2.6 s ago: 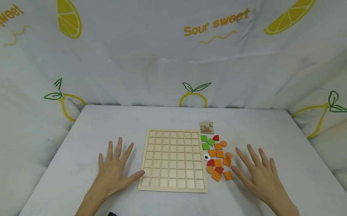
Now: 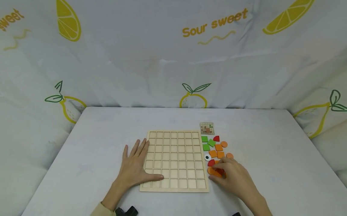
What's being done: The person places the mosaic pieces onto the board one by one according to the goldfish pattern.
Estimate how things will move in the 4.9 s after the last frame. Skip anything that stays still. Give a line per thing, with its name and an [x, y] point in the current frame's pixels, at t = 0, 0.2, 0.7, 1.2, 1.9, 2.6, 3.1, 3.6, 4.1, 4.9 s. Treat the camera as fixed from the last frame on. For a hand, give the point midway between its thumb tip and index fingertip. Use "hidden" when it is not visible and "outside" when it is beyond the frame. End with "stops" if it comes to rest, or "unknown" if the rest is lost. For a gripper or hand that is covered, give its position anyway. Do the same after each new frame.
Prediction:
orange round mosaic piece: [210, 170] [211, 171] [210, 171] [202, 164] [177, 152] [153, 157] [150, 162] stops
right hand: [216, 175] [215, 175] [214, 176] [205, 166] [180, 155] [157, 160] [153, 164] [152, 165] [153, 165] [155, 161]

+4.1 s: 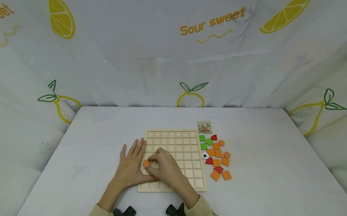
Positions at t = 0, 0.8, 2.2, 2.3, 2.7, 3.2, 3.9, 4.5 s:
right hand: [150, 165] [152, 161] [226, 136] [226, 137] [225, 143] stops

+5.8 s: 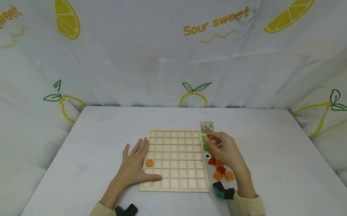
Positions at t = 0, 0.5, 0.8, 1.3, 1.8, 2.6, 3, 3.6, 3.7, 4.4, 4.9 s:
orange round mosaic piece: [209, 139] [179, 142] [162, 145] [152, 146] stops
right hand: [211, 140] [181, 143] [163, 146] [154, 148] [153, 148] [154, 148] [158, 147] [181, 145] [185, 145] [217, 146] [229, 149]

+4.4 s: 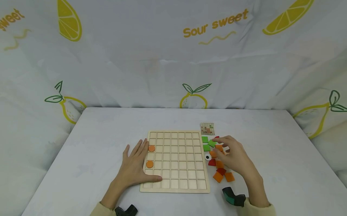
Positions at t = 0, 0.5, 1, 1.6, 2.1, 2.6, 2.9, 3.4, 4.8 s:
orange round mosaic piece: [230, 156] [230, 156] [230, 156] [230, 155] [231, 153] [231, 152] [231, 149] [224, 147] [165, 159]
right hand: [217, 147] [229, 150] [232, 156] [232, 155] [233, 155] [234, 154] [233, 151] [226, 148] [167, 161]

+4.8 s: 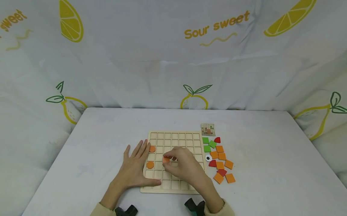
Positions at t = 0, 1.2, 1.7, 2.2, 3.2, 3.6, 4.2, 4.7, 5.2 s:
orange round mosaic piece: [166, 160] [158, 173] stops
right hand: [167, 162] [160, 176] [159, 177] [159, 177] [196, 162] [212, 164] [216, 167] stops

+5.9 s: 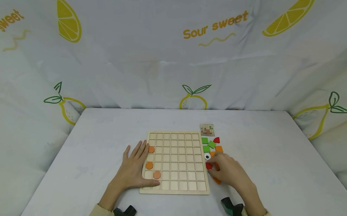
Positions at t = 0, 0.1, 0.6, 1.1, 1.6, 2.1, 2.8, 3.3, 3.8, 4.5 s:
red quarter-circle mosaic piece: [209, 166] [209, 166] [209, 166] [210, 163] [199, 161] [184, 161] [168, 169] [165, 174] stops
right hand: [212, 170] [212, 170] [211, 169] [212, 166] [202, 163] [185, 164] [169, 171] [167, 176] [167, 178] [169, 179]

